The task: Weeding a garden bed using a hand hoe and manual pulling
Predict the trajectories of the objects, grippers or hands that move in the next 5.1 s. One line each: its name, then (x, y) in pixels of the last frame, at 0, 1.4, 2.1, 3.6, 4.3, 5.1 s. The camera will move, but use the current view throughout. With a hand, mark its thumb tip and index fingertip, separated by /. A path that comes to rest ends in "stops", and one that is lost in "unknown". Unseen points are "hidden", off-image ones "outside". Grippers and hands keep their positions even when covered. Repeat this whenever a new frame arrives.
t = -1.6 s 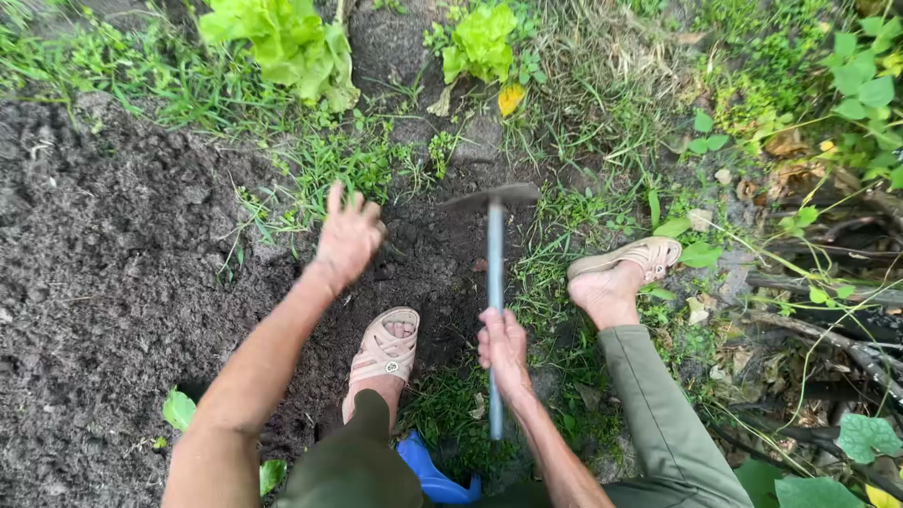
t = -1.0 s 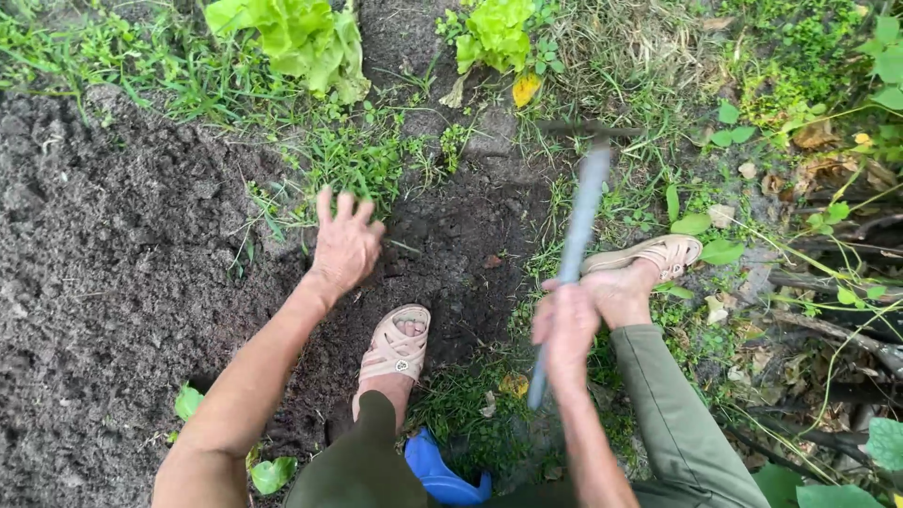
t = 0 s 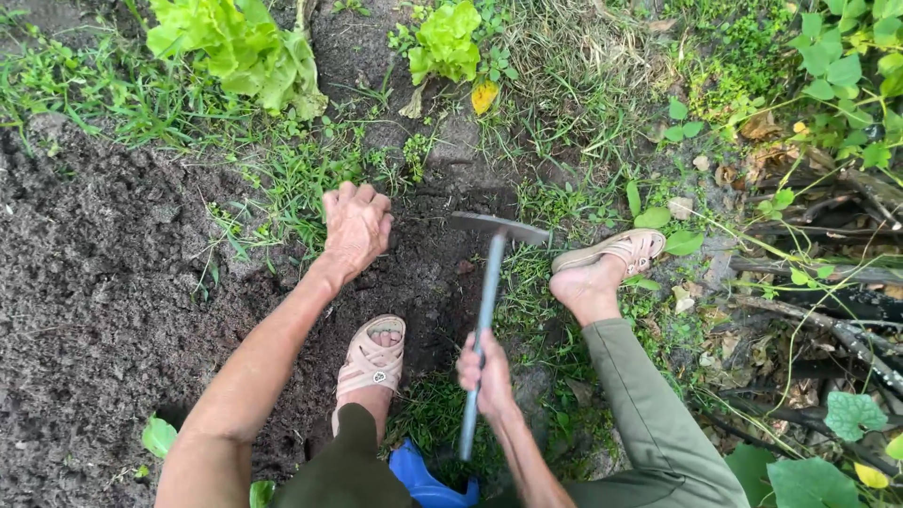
hand hoe with grey metal handle: (487, 308) (454, 319) (474, 338) (629, 205) (641, 152) (497, 204)
left hand: (384, 220)/(382, 218) (366, 232)/(366, 227) (370, 238)/(371, 232) (326, 204)/(330, 194) (341, 217)/(343, 205) (359, 219)/(360, 202)
right hand: (485, 326)/(468, 339) (460, 333)/(444, 352) (477, 362)/(464, 379) (568, 212)/(536, 209) (567, 183)/(550, 197) (477, 229)/(475, 243)

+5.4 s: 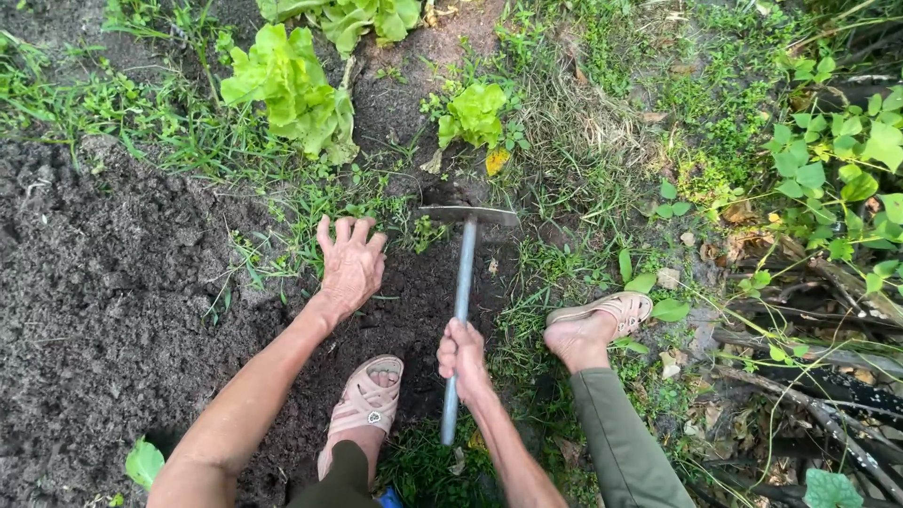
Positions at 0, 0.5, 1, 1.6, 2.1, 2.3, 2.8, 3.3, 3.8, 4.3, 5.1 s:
hand hoe with grey metal handle: (463, 296) (442, 306) (445, 313) (446, 328) (463, 307) (485, 301) (408, 343) (505, 306) (505, 310) (449, 332) (450, 318)
left hand: (378, 261)/(380, 245) (372, 265)/(375, 250) (373, 267)/(377, 247) (378, 270)/(380, 252) (373, 270)/(374, 256) (370, 270)/(372, 256) (340, 245)/(346, 232) (337, 242)/(342, 236) (341, 255)/(347, 247) (350, 257)/(356, 248) (349, 259)/(355, 250)
right hand: (456, 316)/(452, 328) (437, 324)/(434, 341) (444, 329)/(434, 349) (442, 340)/(437, 361) (458, 318)/(452, 338) (479, 312)/(470, 330) (408, 363)/(406, 387) (491, 316)/(482, 332) (481, 323)/(477, 338) (437, 348)/(441, 367) (442, 332)/(441, 351)

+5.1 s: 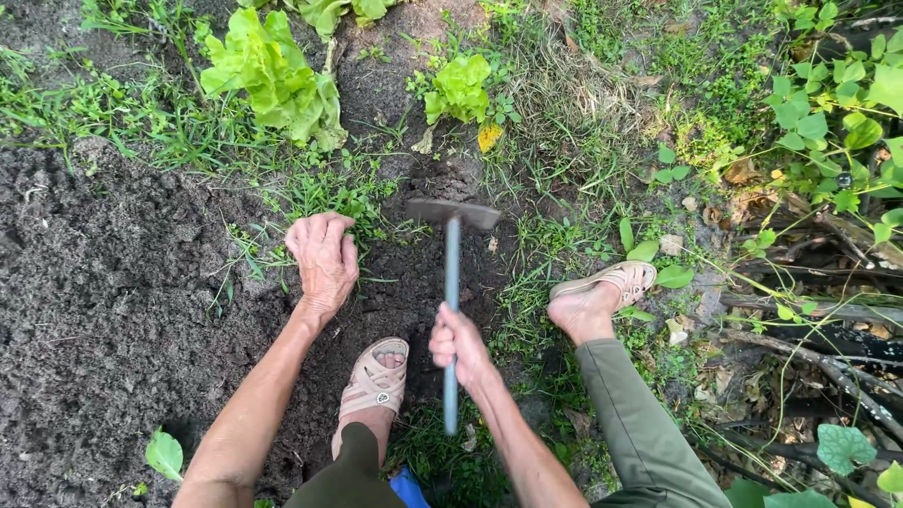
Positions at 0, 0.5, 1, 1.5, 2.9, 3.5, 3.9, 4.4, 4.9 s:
hand hoe with grey metal handle: (451, 292) (442, 339) (461, 298) (458, 305) (443, 336) (425, 302) (483, 302) (500, 354) (488, 358)
left hand: (346, 238)/(351, 228) (333, 231)/(343, 223) (357, 239)/(366, 229) (350, 242)/(359, 234) (344, 244)/(352, 239) (346, 247)/(354, 240) (383, 259)/(391, 218) (357, 244)/(357, 250) (445, 195)/(444, 201)
right hand: (445, 306)/(445, 325) (443, 349)/(441, 368) (454, 309)/(451, 326) (452, 316)/(449, 334) (439, 350)/(441, 368) (417, 321)/(425, 336) (468, 320)/(469, 337) (486, 367)/(488, 384) (473, 372)/(479, 391)

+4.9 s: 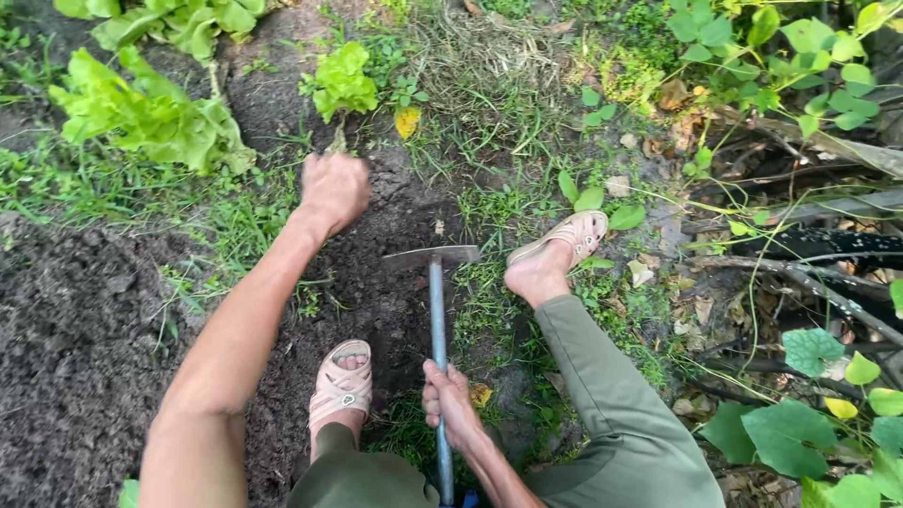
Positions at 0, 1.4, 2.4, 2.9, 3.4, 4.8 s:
hand hoe with grey metal handle: (439, 346) (437, 343) (439, 341) (445, 336) (436, 341) (409, 295)
left hand: (353, 195)/(352, 202) (338, 188)/(339, 199) (327, 263)/(330, 267) (372, 204)/(373, 206) (340, 273)/(343, 275) (269, 262)/(278, 256)
right hand: (426, 363)/(436, 380) (425, 361)/(432, 374) (425, 363)/(435, 373) (429, 359)/(439, 369) (422, 365)/(435, 372) (410, 306)/(404, 326)

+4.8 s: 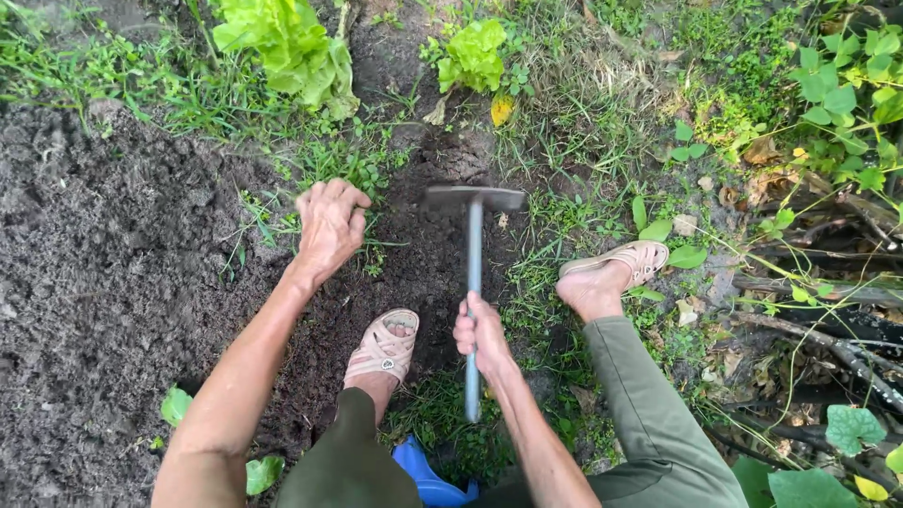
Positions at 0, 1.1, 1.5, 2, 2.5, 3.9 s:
hand hoe with grey metal handle: (474, 278) (536, 270) (414, 315) (434, 300) (427, 330) (457, 356)
left hand: (356, 211)/(366, 208) (332, 247)/(323, 239) (334, 252)/(337, 240) (346, 259)/(350, 241) (351, 256)/(355, 265) (442, 198)/(446, 209)
right hand: (472, 288)/(462, 306) (489, 296)/(484, 306) (407, 343)/(409, 353) (428, 332)/(427, 342) (424, 352)/(426, 365) (455, 393)/(460, 406)

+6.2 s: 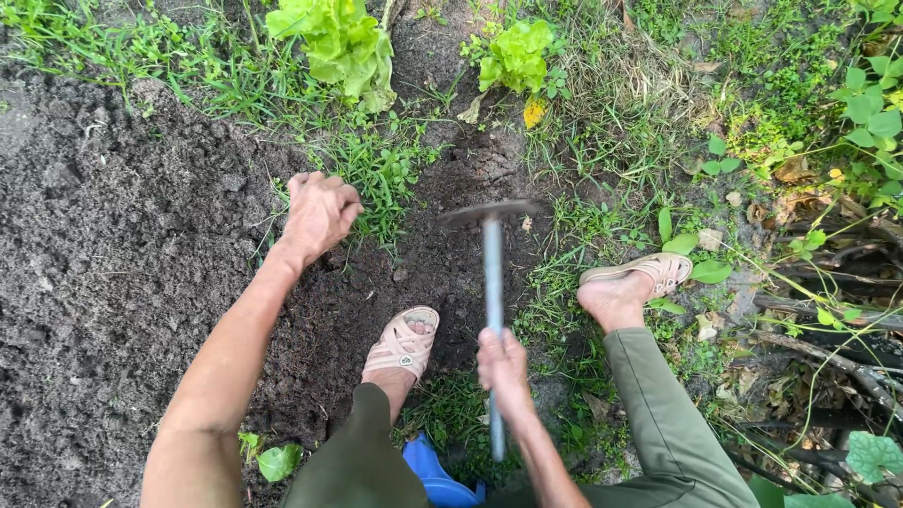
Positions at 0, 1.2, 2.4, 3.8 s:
hand hoe with grey metal handle: (494, 303) (727, 205) (500, 238) (506, 256)
left hand: (359, 208)/(355, 211) (354, 236)/(357, 232) (381, 232)/(385, 218) (438, 206)/(438, 204)
right hand: (493, 327)/(486, 337) (635, 225)/(617, 243) (478, 280)/(479, 290) (495, 291)/(483, 304)

